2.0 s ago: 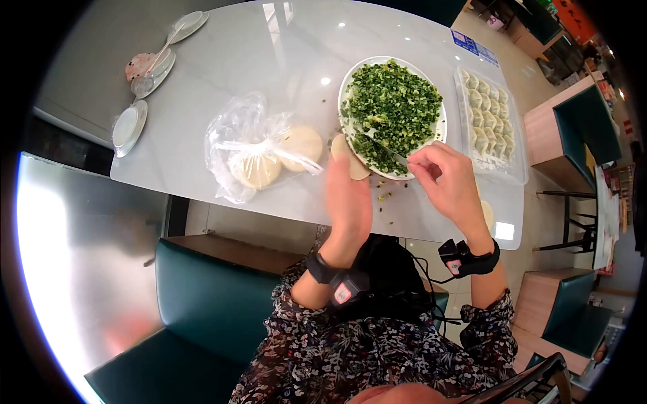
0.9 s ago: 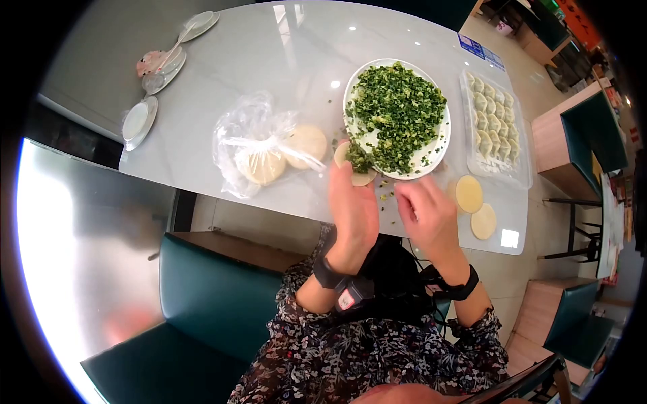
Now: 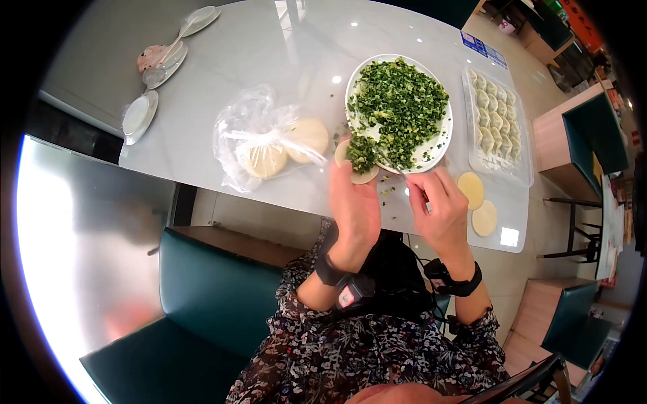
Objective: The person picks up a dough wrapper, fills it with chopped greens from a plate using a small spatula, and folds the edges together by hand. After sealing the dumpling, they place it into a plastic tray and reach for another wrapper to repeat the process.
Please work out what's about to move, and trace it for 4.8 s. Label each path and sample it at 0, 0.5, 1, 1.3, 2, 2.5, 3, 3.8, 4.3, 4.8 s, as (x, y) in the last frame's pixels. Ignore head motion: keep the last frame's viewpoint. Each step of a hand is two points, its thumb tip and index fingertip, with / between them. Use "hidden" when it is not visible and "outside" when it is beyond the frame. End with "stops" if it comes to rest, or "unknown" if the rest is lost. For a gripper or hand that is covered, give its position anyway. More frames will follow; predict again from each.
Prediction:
round dough dumpling wrapper: (357, 162) (354, 161) (352, 163) (348, 167) (349, 180) (363, 182) (374, 184) (375, 186) (374, 181) (386, 184)
small metal spatula: (390, 166) (376, 167) (376, 169) (376, 171) (383, 179) (397, 176) (398, 194) (402, 177) (400, 187) (400, 147)
left hand: (347, 157)/(353, 132) (343, 157)/(353, 133) (338, 162)/(348, 139) (330, 163)/(345, 142) (329, 171)/(350, 153) (338, 164)/(371, 155) (345, 166)/(383, 159) (346, 168)/(384, 159) (349, 161)/(383, 157) (358, 160)/(395, 156)
right hand: (411, 182)/(414, 180) (411, 197)/(406, 183) (409, 199)/(399, 181) (411, 196)/(401, 181) (421, 197)/(413, 192) (429, 176)/(426, 173) (431, 187)/(428, 184) (435, 178)/(432, 178) (436, 185)/(434, 185) (419, 202)/(420, 189)

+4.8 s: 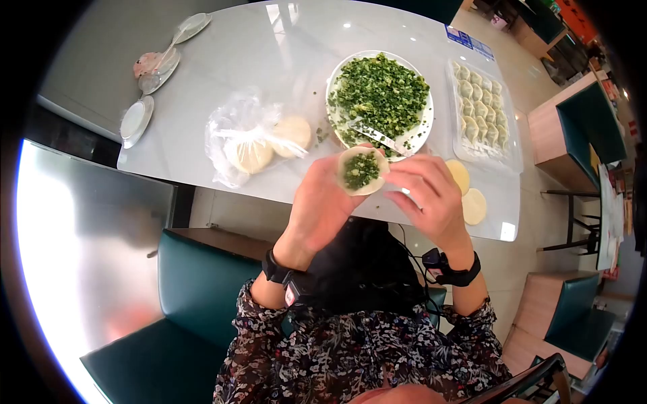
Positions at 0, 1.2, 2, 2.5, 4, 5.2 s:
round dough dumpling wrapper: (362, 171) (412, 194) (409, 201) (412, 205) (411, 206) (419, 189)
left hand: (332, 149)/(370, 144) (415, 203)/(429, 174) (416, 208)/(430, 178) (419, 211)/(429, 163) (418, 215)/(427, 189) (421, 193)/(424, 170)
right hand: (396, 187)/(394, 173) (429, 201)/(436, 186) (432, 203)/(439, 195) (431, 201)/(436, 191) (425, 204)/(427, 197) (448, 194)/(453, 174)

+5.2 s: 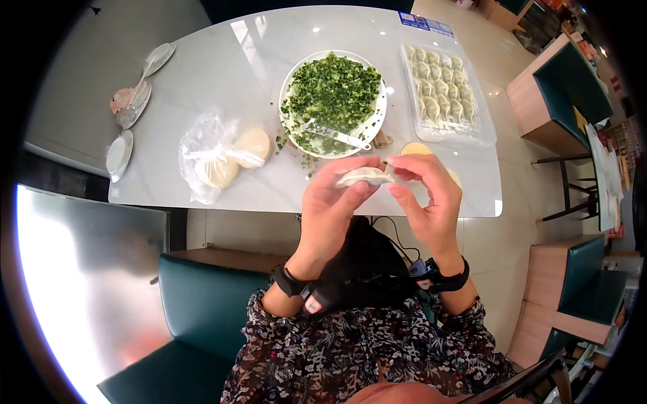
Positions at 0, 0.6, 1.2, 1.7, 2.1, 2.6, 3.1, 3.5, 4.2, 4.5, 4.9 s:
round dough dumpling wrapper: (365, 178) (368, 180) (367, 190) (382, 185) (384, 198) (396, 242) (389, 191) (401, 179) (491, 132) (484, 112) (482, 117)
left hand: (368, 182)/(370, 157) (368, 185)/(368, 159) (391, 200)/(390, 143) (367, 162)/(401, 174) (374, 174)/(399, 187) (402, 231)/(406, 208) (375, 169)/(409, 189) (413, 187)/(418, 157) (414, 195)/(421, 158) (388, 184)/(389, 158) (385, 179)/(384, 158)
right hand: (397, 178)/(397, 156) (390, 179)/(394, 165) (388, 177)/(390, 173) (403, 169)/(375, 162) (390, 164)/(358, 174) (402, 197)/(366, 201) (441, 158)/(415, 149) (428, 181)/(426, 167) (504, 133)/(504, 134) (496, 108)/(497, 111) (493, 112)/(494, 115)

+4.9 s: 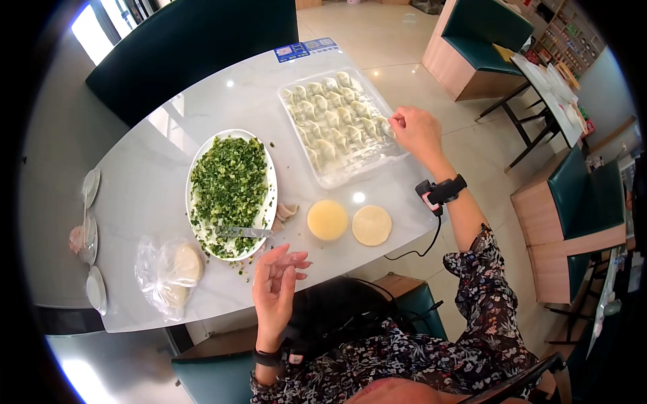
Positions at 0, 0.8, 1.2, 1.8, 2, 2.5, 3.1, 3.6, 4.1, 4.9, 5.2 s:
round dough dumpling wrapper: (372, 225) (372, 225) (368, 223) (387, 197) (371, 182) (325, 215) (321, 217) (276, 290) (221, 302) (212, 289) (207, 275)
small metal spatula: (245, 232) (245, 232) (245, 232) (245, 232) (245, 232) (245, 232) (245, 232) (245, 232) (235, 228) (222, 233) (217, 234)
left hand: (291, 264)/(284, 243) (290, 292)/(287, 275) unknown
right hand: (394, 116)/(398, 118) (372, 241)/(373, 220) (375, 236)/(378, 232) (403, 187)/(396, 186) (379, 192)/(377, 186) (328, 229)/(328, 225) (324, 228)/(319, 219) (261, 268)/(256, 261) (245, 230)/(246, 228) (212, 209)/(207, 209) (232, 240)/(219, 237)

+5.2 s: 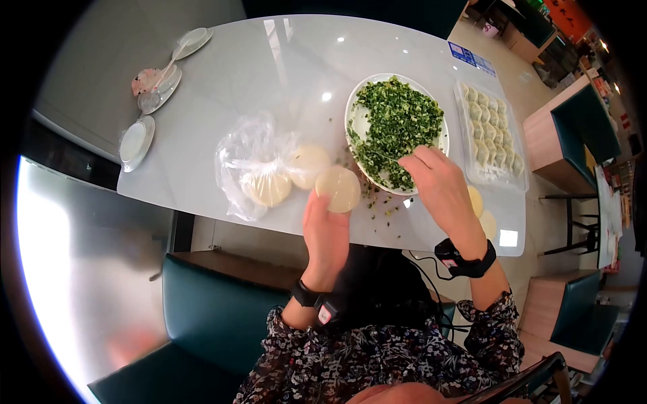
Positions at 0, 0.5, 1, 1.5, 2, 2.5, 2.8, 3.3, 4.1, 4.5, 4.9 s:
round dough dumpling wrapper: (338, 189) (348, 172) (357, 173) (360, 182) (361, 184) (361, 188) (360, 188) (355, 188) (356, 210) (365, 214) (367, 213)
small metal spatula: (387, 158) (384, 163) (381, 169) (397, 183) (385, 193) (381, 192) (381, 185) (377, 189) (377, 209) (386, 205) (389, 215)
left hand: (324, 190)/(331, 167) (337, 173)/(343, 151) (351, 171)/(352, 147) (349, 178)/(353, 152) (349, 180)/(353, 155) (351, 188)/(354, 162) (347, 186)/(354, 161) (340, 185)/(351, 162) (335, 203)/(357, 184) (335, 197)/(370, 183) (334, 195)/(372, 184)
right hand: (416, 172)/(407, 162) (416, 158)/(411, 149) (410, 182)/(408, 174) (420, 190)/(420, 184) (408, 213)/(406, 206) (404, 216)/(404, 208) (416, 214)/(410, 198) (411, 214)/(400, 202) (413, 226)/(401, 224) (421, 203)/(417, 200) (422, 211)/(418, 209)

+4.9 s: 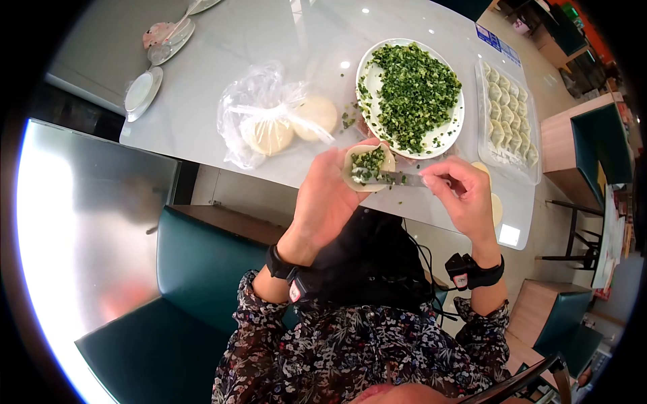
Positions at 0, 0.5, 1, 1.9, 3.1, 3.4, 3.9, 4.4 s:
round dough dumpling wrapper: (369, 168) (370, 168) (383, 169) (430, 198) (432, 208) (434, 214) (432, 216) (436, 205)
small metal spatula: (392, 178) (398, 168) (413, 133) stops
left hand: (335, 144)/(378, 139) (339, 144)/(383, 139) (351, 143)/(392, 140) (430, 210)/(444, 176) (434, 218)/(456, 188) (441, 222)/(462, 172) (439, 220)/(461, 168) (438, 214)/(450, 188)
right hand: (429, 175)/(425, 172) (437, 171)/(433, 167) (420, 183)/(418, 174) (446, 208)/(457, 189) (452, 209)/(459, 202) (451, 217)/(461, 208) (449, 215)/(457, 207) (453, 207)/(459, 197)

